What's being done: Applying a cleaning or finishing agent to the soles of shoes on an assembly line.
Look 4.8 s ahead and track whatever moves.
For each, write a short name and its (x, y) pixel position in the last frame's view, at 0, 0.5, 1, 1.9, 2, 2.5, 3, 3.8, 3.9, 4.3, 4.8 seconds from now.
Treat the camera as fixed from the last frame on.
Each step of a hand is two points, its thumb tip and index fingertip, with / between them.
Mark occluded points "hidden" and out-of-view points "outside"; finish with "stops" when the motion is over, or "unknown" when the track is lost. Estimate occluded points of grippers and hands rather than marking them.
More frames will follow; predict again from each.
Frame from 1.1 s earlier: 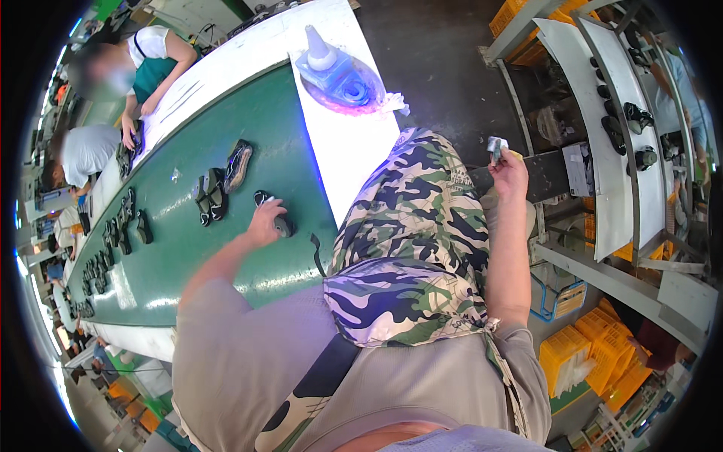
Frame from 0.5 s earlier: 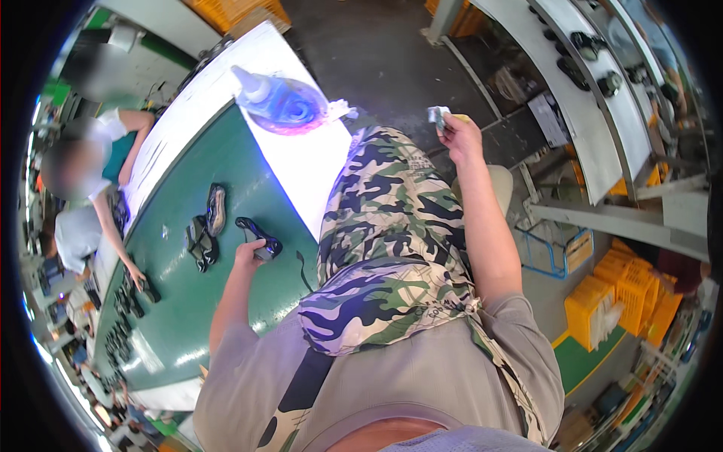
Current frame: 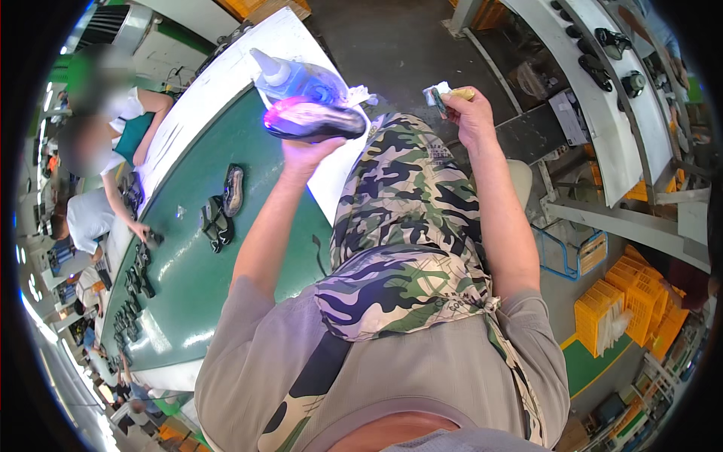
black and olive sandal: (315, 121) (341, 147) (347, 142) (353, 153) (351, 153) (355, 153) (352, 136) (357, 119) (359, 114) (430, 50) (680, 86)
yellow-handled brush wrapped in cloth: (445, 94) (392, 84) (384, 95) (376, 94) (377, 98) (382, 113) (388, 135) (425, 113) (432, 114) (487, 111) (489, 130)
left hand: (340, 143)/(325, 113) (349, 132)/(341, 111) (350, 131)/(346, 106) (352, 180)/(363, 142) (353, 178)/(364, 140) (357, 165)/(371, 142) (352, 141)/(360, 125) (352, 121)/(359, 96) (358, 119)/(360, 93) (446, 80)/(434, 38) unknown
right hand: (442, 95)/(451, 94) (389, 90)/(398, 81) (383, 102)/(391, 91) (380, 99)/(393, 92) (379, 104)/(392, 96) (383, 121)/(396, 113) (390, 143)/(403, 132) (423, 119)/(435, 114) (430, 120)/(441, 115) (488, 116)/(493, 115) (490, 133)/(493, 135)

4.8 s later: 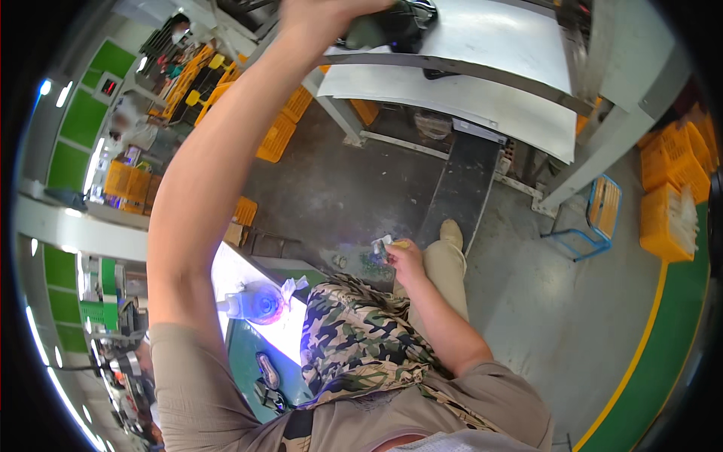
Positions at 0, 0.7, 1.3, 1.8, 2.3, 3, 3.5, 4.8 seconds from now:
black and olive sandal: (268, 370) (268, 370) (276, 359) (274, 349) (285, 349) (305, 372) (293, 369) (275, 337)
yellow-handled brush wrapped in cloth: (386, 244) (400, 237) (394, 231) (373, 240) (361, 246) (373, 239) (370, 243) (254, 317)
left hand: outside (311, 310)/(295, 291) (291, 372)/(281, 374) (291, 355)/(267, 348) (297, 351)/(280, 348) (319, 378)/(301, 374) (298, 371)/(302, 367) (286, 340)/(268, 325)
right hand: (387, 246)/(394, 243) (406, 239)/(405, 239) (396, 225)/(395, 227) (375, 233)/(375, 237) (364, 241)/(364, 242) (374, 235)/(373, 237) (372, 237)/(373, 238) (255, 320)/(256, 310)

